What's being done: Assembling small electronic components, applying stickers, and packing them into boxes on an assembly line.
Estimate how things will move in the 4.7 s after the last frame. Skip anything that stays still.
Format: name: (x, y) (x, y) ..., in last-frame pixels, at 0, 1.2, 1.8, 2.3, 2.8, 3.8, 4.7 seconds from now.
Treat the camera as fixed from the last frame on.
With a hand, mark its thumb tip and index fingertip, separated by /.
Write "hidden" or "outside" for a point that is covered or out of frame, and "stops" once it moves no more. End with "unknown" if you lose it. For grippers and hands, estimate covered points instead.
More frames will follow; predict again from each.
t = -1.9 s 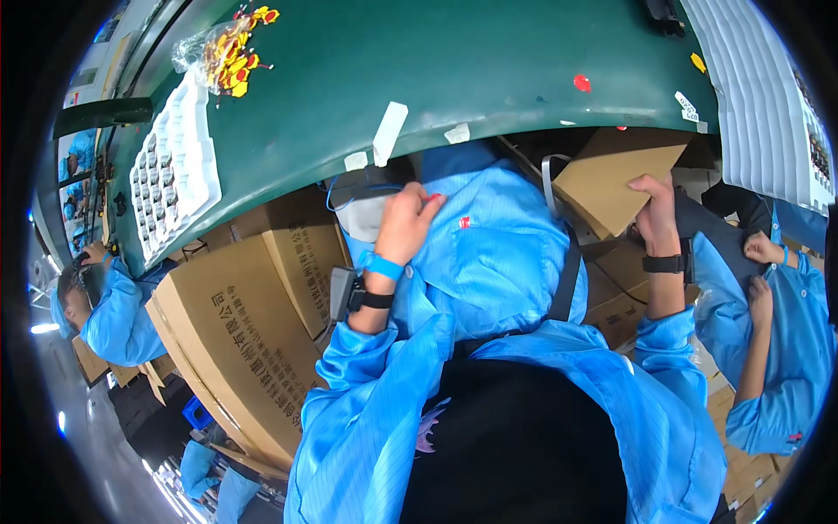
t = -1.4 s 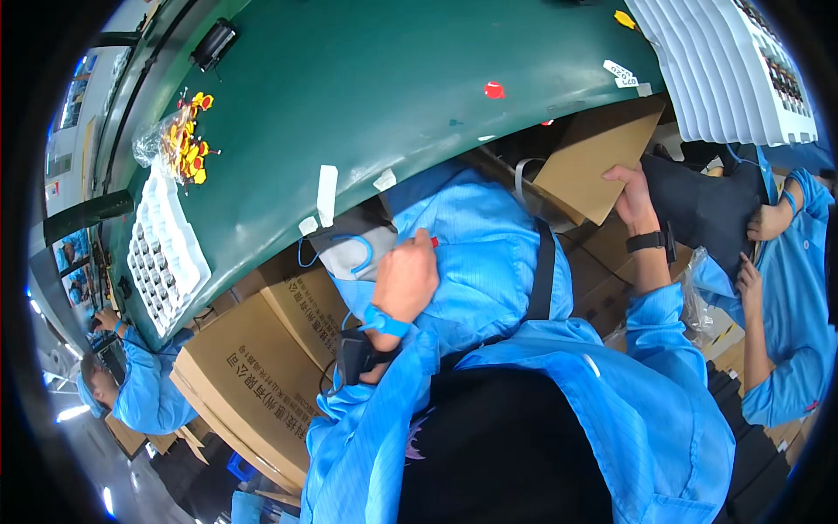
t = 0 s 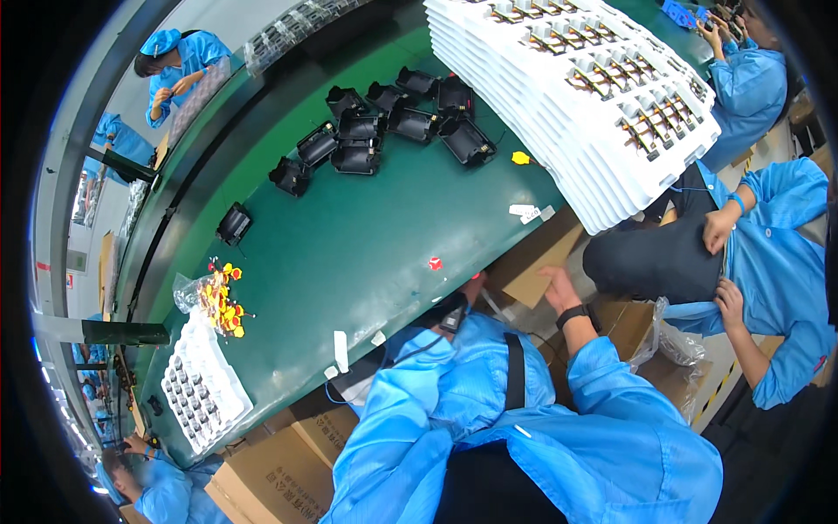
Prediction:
left hand: (478, 290)/(476, 280) (447, 369)/(447, 371) (284, 381)/(282, 375) (445, 472)/(442, 468) (444, 440)/(434, 459) (462, 423)/(438, 437) (468, 408)/(473, 412)
right hand: (539, 272)/(536, 256) (528, 272)/(532, 267) (525, 264)/(522, 251) (560, 232)/(559, 227) (195, 350)/(200, 339) unknown

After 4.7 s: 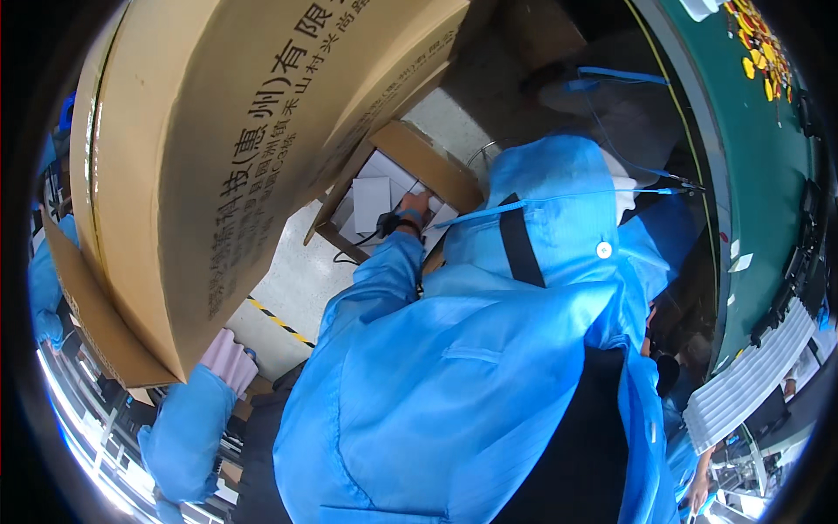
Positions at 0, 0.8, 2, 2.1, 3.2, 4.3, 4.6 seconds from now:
small white box: hidden (410, 197) (762, 265) (761, 261) (787, 250) hidden (325, 238)
full bag of yellow speakers: hidden hidden hidden hidden (764, 275) (789, 252) (778, 247)
left hand: (432, 198)/(422, 201) (418, 218)/(404, 206) (752, 260)/(781, 241) (762, 228)/(787, 204) (818, 166)/(788, 152) unknown
right hand: (658, 292)/(650, 300) (659, 295)/(653, 300) (748, 303)/(764, 266) (748, 307)/(764, 263) (776, 317)/(802, 281) (782, 266)/(809, 246) (758, 266)/(787, 246)

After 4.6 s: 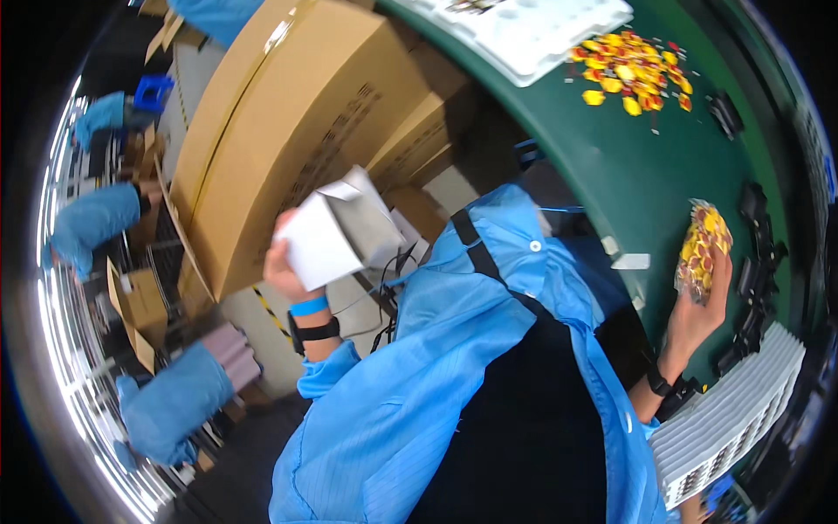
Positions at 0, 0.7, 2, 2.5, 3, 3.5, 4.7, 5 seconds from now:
full bag of yellow speakers: (703, 249) (696, 226) (689, 245) (687, 263) (668, 259) (662, 280) (645, 32) (641, 40)
left hand: (280, 244)/(293, 210) (403, 205)/(400, 189) (664, 224)/(653, 233) (686, 278)/(666, 274) (665, 262)/(640, 266) (658, 271)/(680, 258) (617, 114)/(626, 75) (616, 119)/(624, 82)
right hand: (686, 273)/(713, 244) (740, 244)/(711, 228) (692, 284)/(710, 281) (676, 299)/(674, 302) (690, 310)/(676, 317) (690, 310)/(691, 308) (659, 5)/(665, 3) (652, 13)/(662, 12)

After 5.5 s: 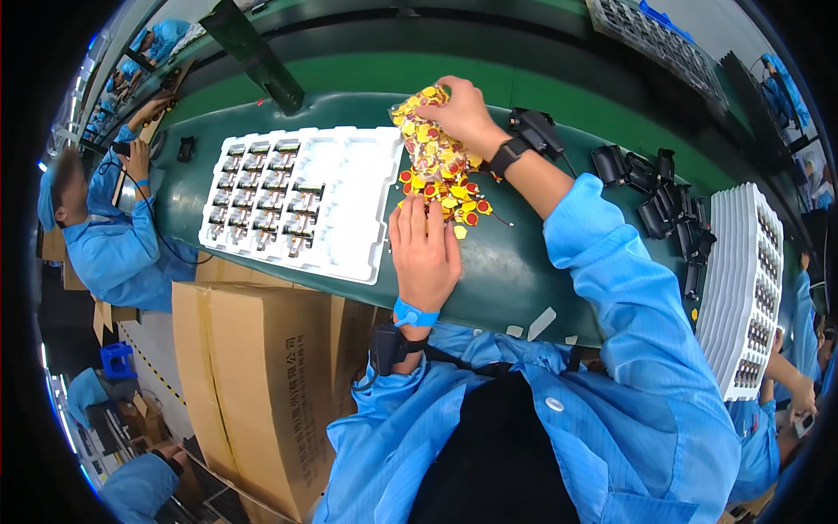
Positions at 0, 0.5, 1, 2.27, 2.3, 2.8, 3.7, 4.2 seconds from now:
pile of yellow and red speakers: (446, 194) (464, 198) (452, 202) (454, 216) (454, 216) (438, 209) stops
black plastic housing: (530, 122) (530, 122) (530, 122) (530, 122) (530, 122) (530, 122) (545, 197) (541, 195)
left hand: (446, 227)/(435, 201) (444, 193)/(436, 161) (452, 234)/(432, 197) (510, 223)/(515, 203) (511, 217)/(515, 197) (500, 244)/(502, 220) (532, 265)/(547, 232) (474, 247)/(471, 248)
right hand: (423, 107)/(441, 84) (465, 150)/(462, 137) (483, 175)/(484, 140) (651, 253)/(660, 230) (652, 253)/(660, 232) (571, 158)/(575, 148) (580, 200)/(569, 180) (579, 282)/(576, 273)

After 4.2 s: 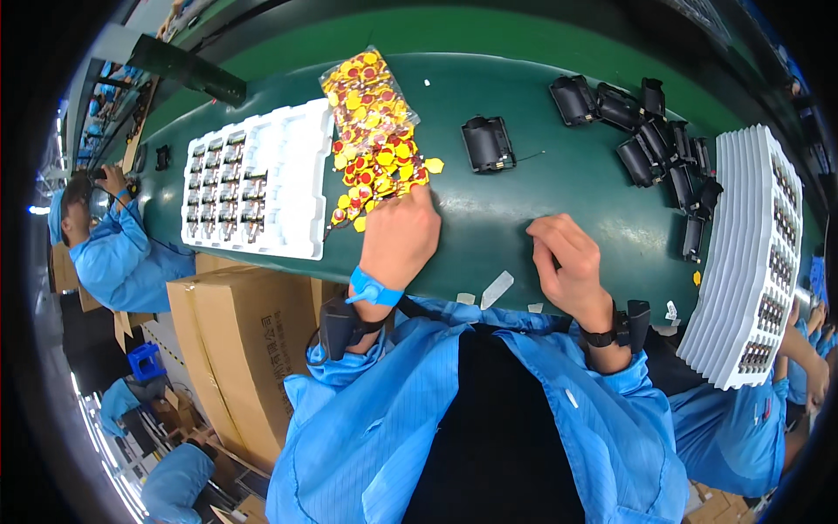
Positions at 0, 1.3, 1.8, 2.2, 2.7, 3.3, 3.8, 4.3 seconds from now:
black plastic housing: (487, 144) (487, 144) (487, 144) (498, 153) (528, 233) (532, 241) (541, 285) (529, 264)
yellow speaker with wires: hidden (575, 271) (643, 284) (596, 257) (540, 262) (540, 273) (542, 314) (526, 266)
left hand: (421, 209)/(417, 211) (543, 285)/(542, 286) (557, 275)/(519, 265) (498, 190)/(497, 175) (526, 278)/(529, 250) (535, 289)/(527, 266) (534, 334)/(543, 306) (525, 256)/(532, 263)
right hand: (542, 241)/(535, 231) (592, 269)/(583, 291) (656, 288)/(644, 285) (607, 261)/(596, 263) (554, 268)/(552, 264) (550, 277)/(555, 278) (545, 330)/(546, 238) (552, 255)/(532, 228)

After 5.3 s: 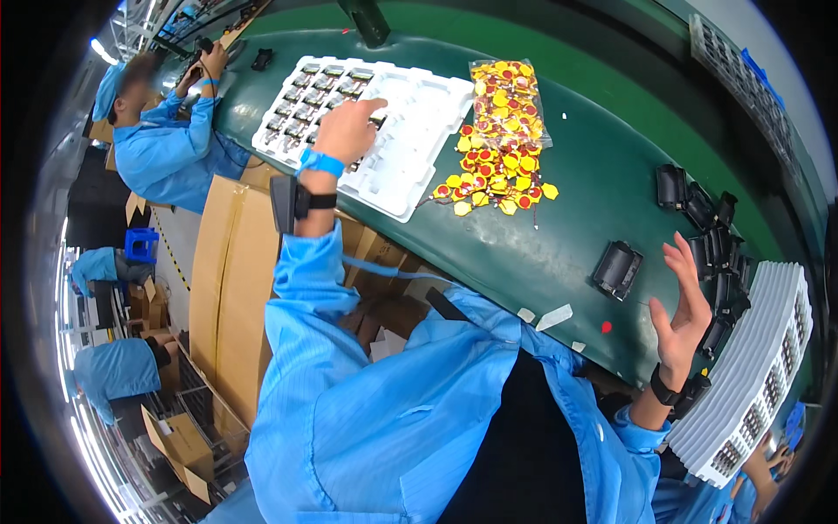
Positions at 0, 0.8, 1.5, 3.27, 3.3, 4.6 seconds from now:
black plastic housing: (617, 269) (617, 269) (620, 315) (614, 324) (614, 325) (699, 148)
small printer mechanism: (372, 121) (633, 331) (645, 321) (640, 335) (640, 336) hidden
left hand: (369, 123)/(381, 107) (590, 307)/(626, 281) (588, 335)/(646, 283) (615, 324)/(636, 301) (616, 324)/(637, 301) (376, 200)/(376, 197)
right hand: (656, 302)/(666, 260) (609, 358)/(642, 311) (624, 348)/(655, 303) (631, 339)/(635, 337) (630, 339)/(634, 337) (699, 139)/(709, 155)

